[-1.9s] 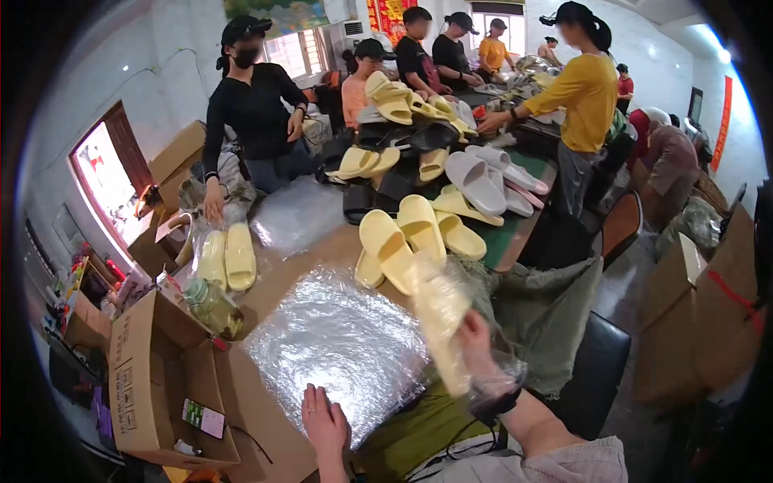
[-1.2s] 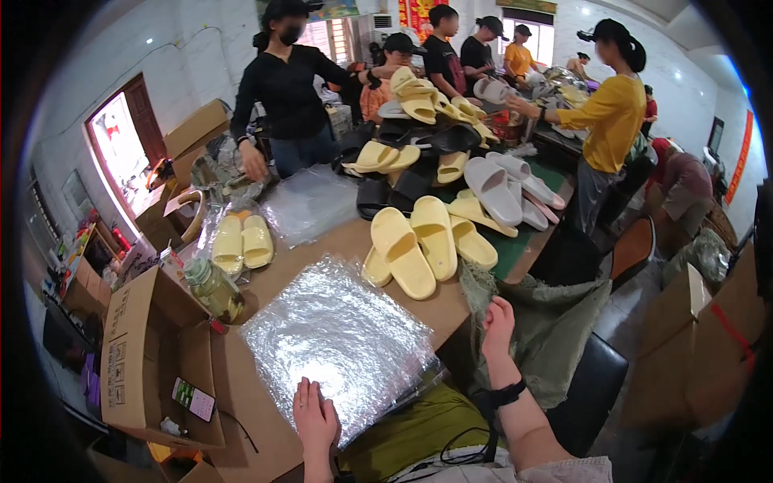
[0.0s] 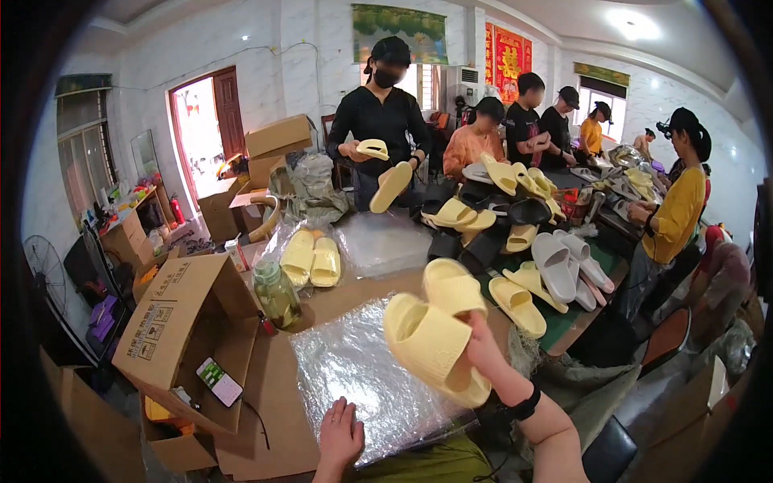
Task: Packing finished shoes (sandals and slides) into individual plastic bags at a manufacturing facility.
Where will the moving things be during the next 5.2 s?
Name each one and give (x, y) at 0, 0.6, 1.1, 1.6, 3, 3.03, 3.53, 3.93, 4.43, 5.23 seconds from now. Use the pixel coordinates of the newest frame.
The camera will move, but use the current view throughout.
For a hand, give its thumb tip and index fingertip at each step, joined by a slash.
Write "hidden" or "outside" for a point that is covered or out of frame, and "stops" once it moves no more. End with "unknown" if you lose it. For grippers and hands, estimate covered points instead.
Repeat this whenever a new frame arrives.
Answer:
pair of yellow slides: (442, 332) (397, 389) (397, 390) (424, 380) (475, 410) (475, 410) (455, 427) (452, 433) (431, 441) (394, 393)
clear plastic bag: (368, 380) (368, 380) (368, 380) (368, 380) (368, 380) (368, 380) (382, 370) (380, 370) (378, 371) (383, 381)
left hand: (359, 425)/(352, 408) (359, 424)/(349, 405) (358, 424)/(346, 403) (358, 425)/(347, 405) (383, 441)/(377, 415) (386, 440)/(379, 414) (389, 418)/(384, 413) (384, 429)/(378, 423) (382, 404)/(380, 400) (407, 456)/(407, 447)
right hand: (451, 327)/(455, 310) (396, 392)/(407, 373) (395, 391)/(400, 378) (417, 376)/(426, 377) (497, 408)/(498, 400) (497, 408)/(498, 400) (488, 433)/(482, 418) (466, 441)/(467, 431) (456, 445)/(462, 439) (403, 402)/(408, 389)

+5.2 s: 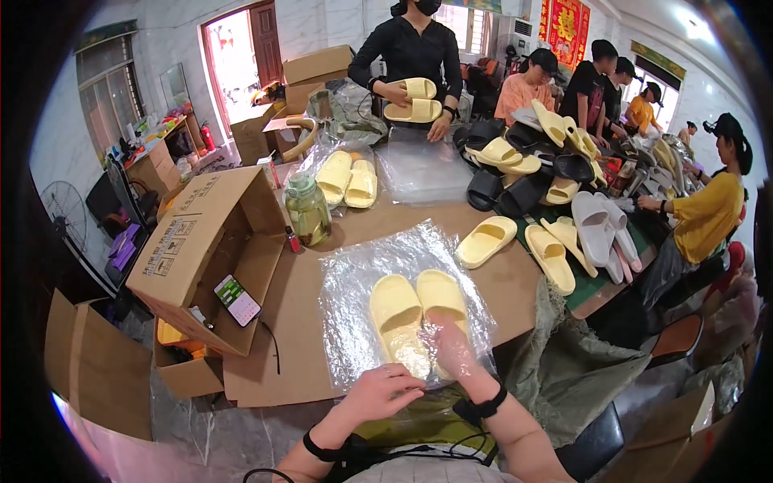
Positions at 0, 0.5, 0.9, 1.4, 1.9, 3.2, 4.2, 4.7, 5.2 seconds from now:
pair of yellow slides: (419, 321) (416, 323) (410, 317) (473, 337) (548, 366) hidden hidden hidden hidden
clear plastic bag: (406, 309) (404, 321) (405, 315) (471, 340) (550, 367) hidden hidden hidden hidden
pair of yellow slides: (519, 250) (519, 250) (519, 250) (519, 250) (519, 250) (519, 250) (522, 255) (512, 257) (466, 263)
left hand: (419, 394)/(421, 384) (378, 355)/(367, 330) (383, 358)/(369, 331) (378, 358)/(363, 334) (379, 360)/(364, 334) (379, 359)/(364, 334) (384, 361)/(366, 337) stops
right hand: (422, 335)/(429, 322) (440, 342)/(448, 344) (407, 317)/(421, 319) (480, 341)/(488, 347) (577, 374)/(572, 376) (515, 263)/(516, 257) (527, 247)/(546, 240) (507, 254)/(516, 252) (479, 268)/(487, 268)

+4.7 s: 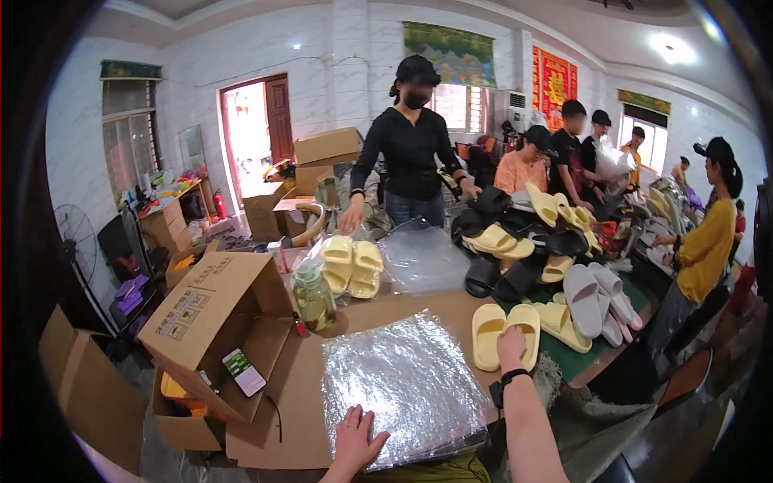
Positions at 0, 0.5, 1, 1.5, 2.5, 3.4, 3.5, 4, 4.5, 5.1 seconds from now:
pair of yellow slides: (505, 337) (456, 349) (416, 401) (488, 395) (502, 420) (434, 464) (444, 461) (418, 418) (402, 402) (404, 397)
clear plastic bag: (401, 386) (401, 386) (401, 386) (401, 386) (390, 389) (392, 385) (392, 385) (394, 399) (398, 404) (399, 397)
left hand: (387, 435)/(369, 414) (382, 434)/(365, 413) (387, 432)/(366, 411) (386, 438)/(366, 411) (399, 454)/(396, 425) (393, 421)/(393, 418) (393, 421)/(393, 418) (438, 457)/(441, 450) (389, 442)/(382, 422) (383, 437)/(366, 409)
right hand: (500, 334)/(509, 331) (470, 352)/(478, 351) (418, 400)/(430, 398) (500, 393)/(505, 392) (512, 422)/(514, 416) (449, 473)/(449, 461) (452, 467)/(457, 457) (422, 424)/(436, 423) (425, 474)/(422, 449) (396, 399)/(417, 397)

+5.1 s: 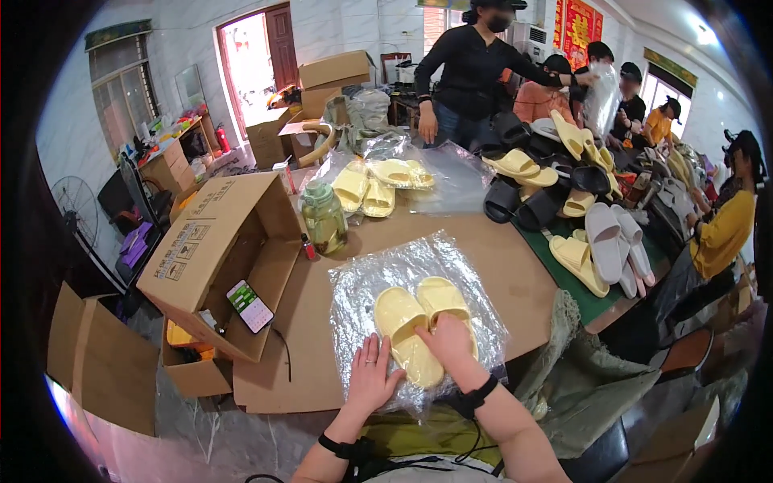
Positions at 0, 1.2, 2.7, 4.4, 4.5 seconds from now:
pair of yellow slides: (425, 326) (561, 384) hidden hidden hidden
clear plastic bag: (419, 326) (559, 387) hidden hidden hidden
pair of light grey slides: (610, 243) (610, 243) (559, 255) (448, 285) (442, 288)
right hand: (417, 328)/(439, 327) (563, 387)/(557, 390) (555, 296)/(562, 283) (507, 351)/(510, 325) (497, 351)/(501, 326)

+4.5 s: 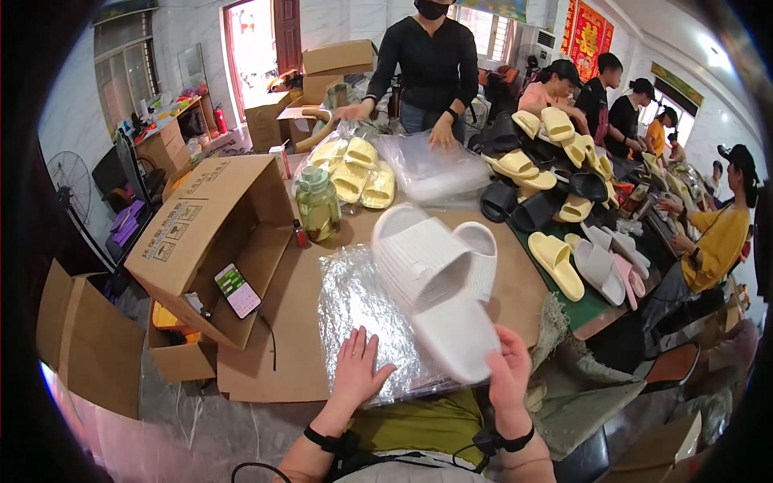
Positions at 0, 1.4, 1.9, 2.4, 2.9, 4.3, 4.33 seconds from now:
pair of light grey slides: (437, 285) (405, 312) (479, 313) (516, 359) (473, 361) (444, 395) (443, 395)
clear plastic bag: (374, 324) (374, 324) (374, 324) (374, 324) (397, 299) (401, 309) (402, 308)
left hand: (394, 367)/(374, 338) (391, 365)/(371, 338) (383, 372)/(372, 334) (399, 384)/(404, 360) (392, 371)/(395, 357) (405, 348)/(406, 345) (405, 347)/(406, 343)
right hand: (488, 352)/(493, 327) (405, 310)/(417, 307) (483, 310)/(492, 316) (520, 365)/(523, 363) (487, 377)/(494, 367) (469, 414)/(474, 397) (463, 417)/(469, 401)

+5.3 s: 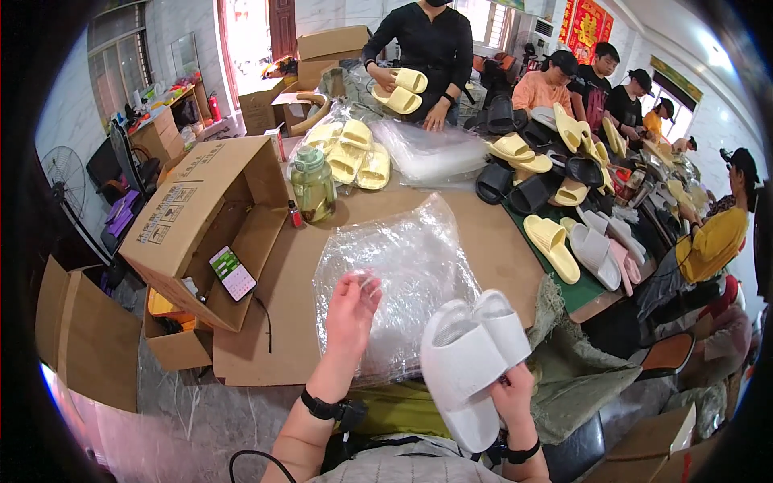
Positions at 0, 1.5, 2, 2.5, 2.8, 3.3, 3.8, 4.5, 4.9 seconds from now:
pair of light grey slides: (473, 362) (415, 324) (433, 340) (478, 339) (430, 389) (432, 364) (412, 302) (408, 304) (408, 296)
clear plastic bag: (396, 285) (366, 292) (362, 291) (382, 293) (402, 288) (403, 296) (413, 302) (408, 300) (417, 294)
left hand: (351, 283)/(356, 276) (329, 331)/(323, 326) (326, 338)/(338, 322) (380, 317)/(375, 316) (415, 315)/(413, 311) (445, 340)/(444, 335) (457, 378)/(460, 361) unknown
right hand: (484, 377)/(487, 364) (424, 332)/(433, 327) (441, 346)/(450, 343) (491, 355)/(494, 340) (455, 409)/(456, 391) (438, 368)/(446, 361) (412, 318)/(426, 298) (413, 304)/(428, 302) (405, 293)/(413, 293)

